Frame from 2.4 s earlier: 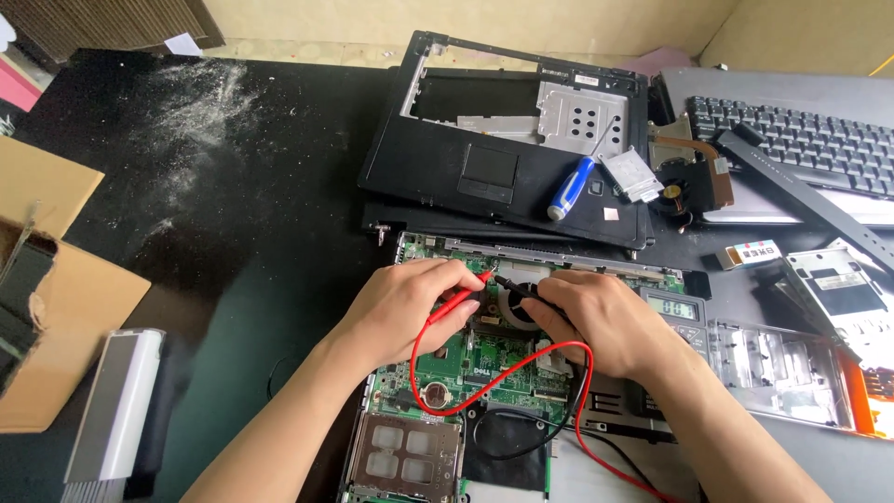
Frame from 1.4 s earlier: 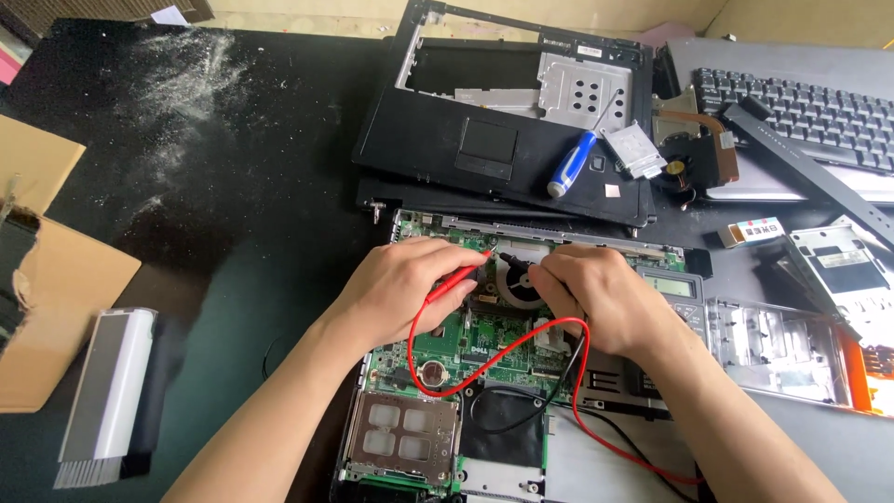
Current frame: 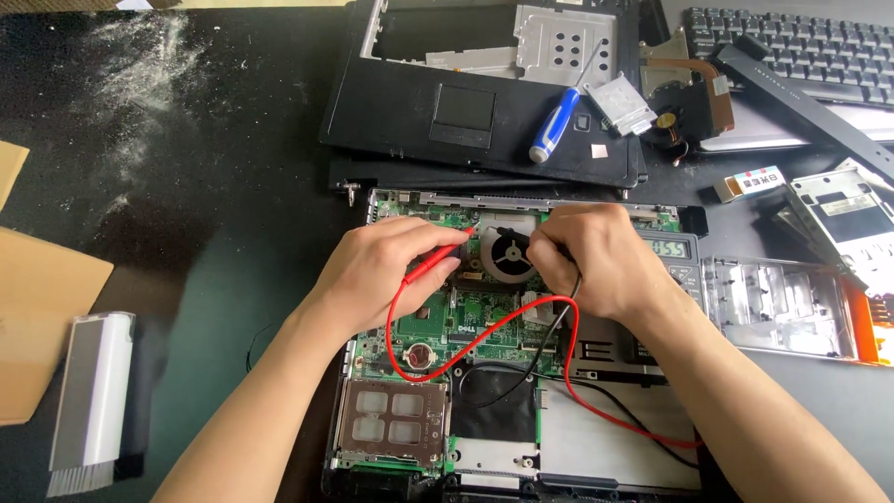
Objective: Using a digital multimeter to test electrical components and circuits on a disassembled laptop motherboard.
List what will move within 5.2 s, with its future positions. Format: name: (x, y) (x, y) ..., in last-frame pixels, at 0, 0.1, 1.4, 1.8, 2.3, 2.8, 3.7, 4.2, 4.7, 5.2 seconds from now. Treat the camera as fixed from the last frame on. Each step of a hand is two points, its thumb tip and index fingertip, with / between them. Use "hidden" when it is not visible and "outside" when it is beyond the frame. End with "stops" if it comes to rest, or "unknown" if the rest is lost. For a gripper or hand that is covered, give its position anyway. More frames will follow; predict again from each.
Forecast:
black multimeter probe: (525, 240) (527, 242) (515, 241) (514, 238) (516, 238) (514, 239) (512, 240) (531, 269) (507, 275) (505, 276)
left hand: (454, 258)/(464, 242) (454, 258)/(464, 243) (451, 258)/(463, 247) (452, 260)/(464, 249) (449, 247)/(467, 226) (441, 244)/(465, 214) (446, 245)/(463, 211) (456, 264)/(459, 256) (469, 271)/(464, 265) (469, 264)/(462, 266)
right hand: (543, 237)/(569, 278) (546, 235)/(574, 276) (538, 240)/(564, 276) (535, 241)/(561, 277) (532, 242)/(561, 279) (530, 240)/(560, 279) (533, 248)/(560, 282) (527, 266)/(567, 291) (510, 282)/(557, 302) (505, 283)/(558, 301)

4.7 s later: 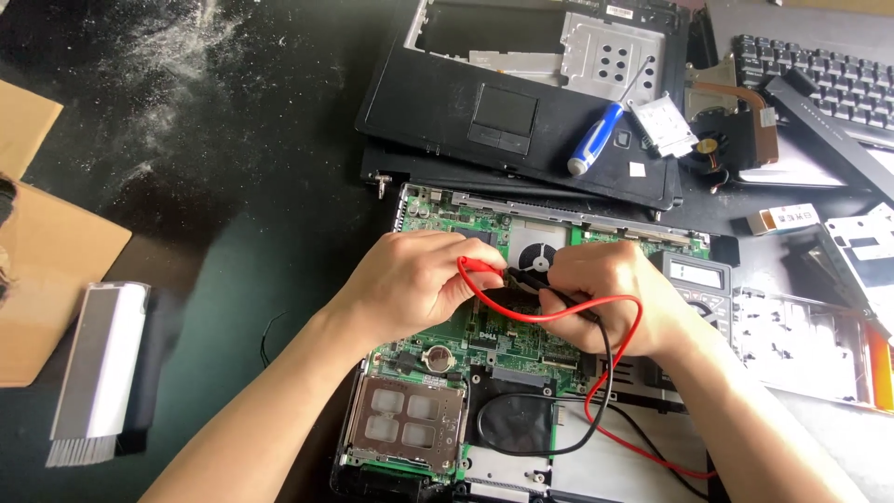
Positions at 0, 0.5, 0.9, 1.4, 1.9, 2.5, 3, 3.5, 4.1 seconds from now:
black multimeter probe: (539, 286) (538, 287) (537, 284) (563, 275) (549, 248) (547, 258) (546, 259) (550, 256) (553, 252)
left hand: (506, 279)/(499, 272) (506, 272)/(496, 273) (501, 265)/(497, 271) (504, 269)/(497, 271) (493, 262)/(488, 261) (495, 268)/(489, 269) (501, 275)/(494, 270) (500, 268)/(493, 272) (499, 266)/(494, 272)
right hand: (542, 294)/(588, 319) (539, 295)/(592, 319) (523, 294)/(572, 308) (545, 279)/(570, 287) (554, 244)/(569, 233) (537, 260)/(551, 254) (536, 261)/(551, 257) (536, 262)/(549, 251) (540, 258)/(554, 245)

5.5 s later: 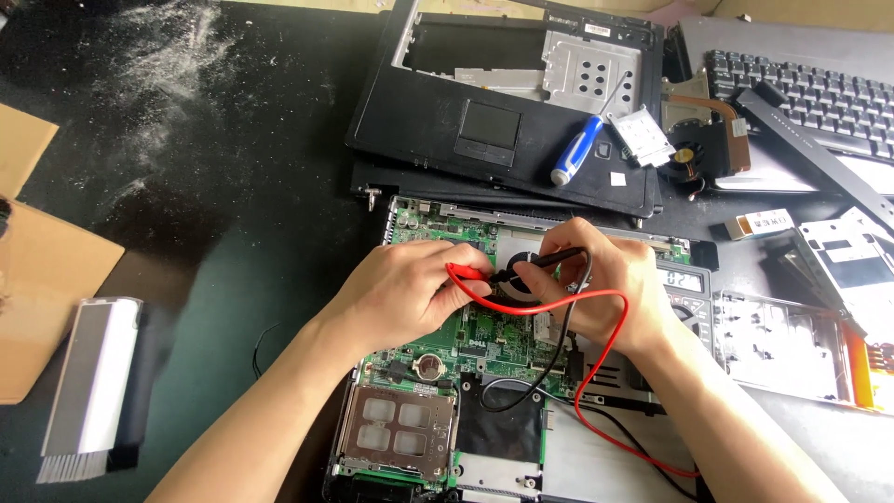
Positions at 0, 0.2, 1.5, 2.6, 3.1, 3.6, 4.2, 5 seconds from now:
red multimeter probe: (468, 272) (469, 273) (454, 254) (456, 246) (453, 237) stops
left hand: (490, 285)/(485, 275) (490, 286)/(493, 260) (474, 258)/(476, 253) (470, 248)/(474, 247) (458, 236)/(466, 236) stops
right hand: (524, 266)/(544, 257) (523, 270)/(544, 257) (529, 251)/(547, 244) (529, 256)/(546, 248) (528, 258)/(522, 246) (525, 264)/(513, 251) stops

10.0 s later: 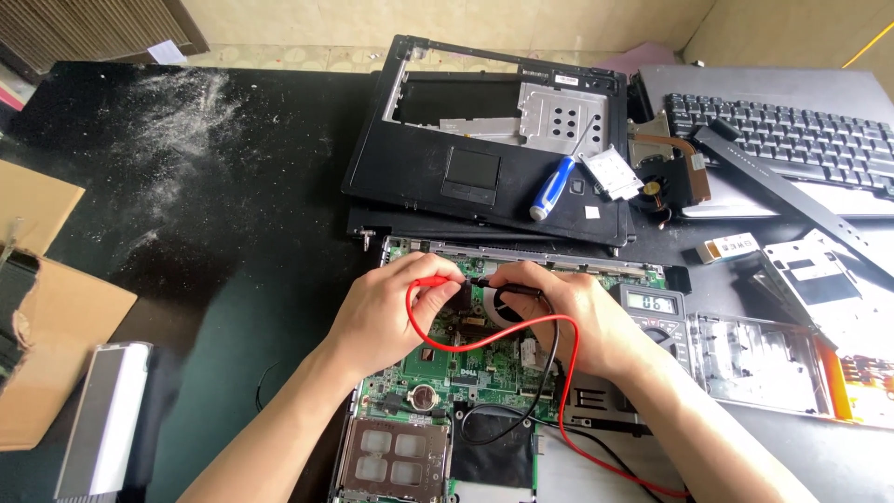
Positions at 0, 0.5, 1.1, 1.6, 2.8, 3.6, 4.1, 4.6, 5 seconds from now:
red multimeter probe: (436, 281) (435, 279) (434, 281) (433, 279) (432, 291) (439, 298) stops
black multimeter probe: (510, 286) (511, 286) (506, 307) (502, 301) (498, 287) (501, 289) (501, 291) (504, 294) (504, 298)
left hand: (457, 280)/(458, 278) (458, 278)/(461, 279) (459, 281)/(462, 280) (457, 279)/(458, 281) (457, 289)/(455, 292) (460, 294)/(458, 291) stops
right hand: (506, 297)/(494, 283) (505, 299)/(494, 283) (497, 311)/(484, 303) (496, 313)/(482, 298) (476, 290)/(465, 277) (485, 293)/(467, 277) (487, 298)/(471, 281) (500, 303)/(480, 279) (493, 308)/(478, 286)

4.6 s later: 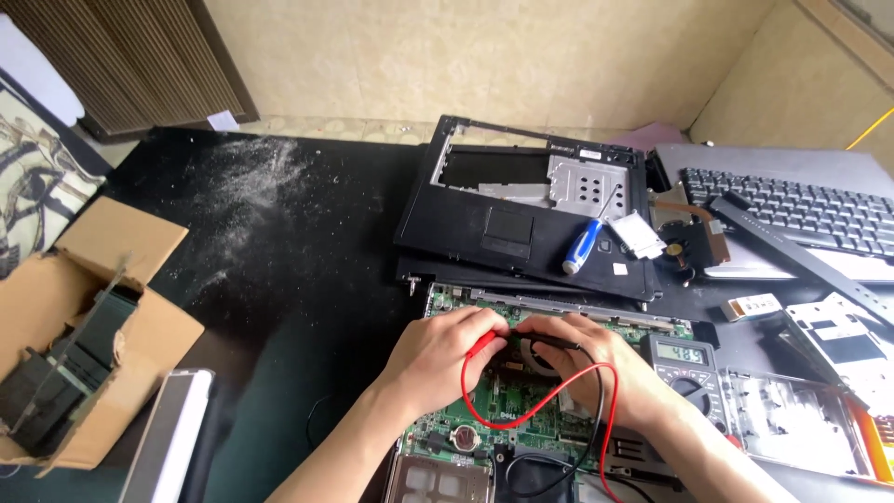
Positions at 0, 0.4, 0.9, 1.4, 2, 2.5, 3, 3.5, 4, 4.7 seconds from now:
red multimeter probe: (483, 341) (483, 342) (483, 341) (482, 344) (487, 325) (486, 325) (487, 326) (478, 314) (482, 326) (482, 326)
left hand: (502, 339)/(504, 331) (502, 341)/(504, 333) (503, 342)/(506, 340) (496, 339)/(503, 339) (499, 329)/(506, 322) (499, 328)/(502, 324) (499, 328)/(505, 325) (494, 321)/(501, 314) (497, 331)/(504, 323) (498, 328)/(502, 324)

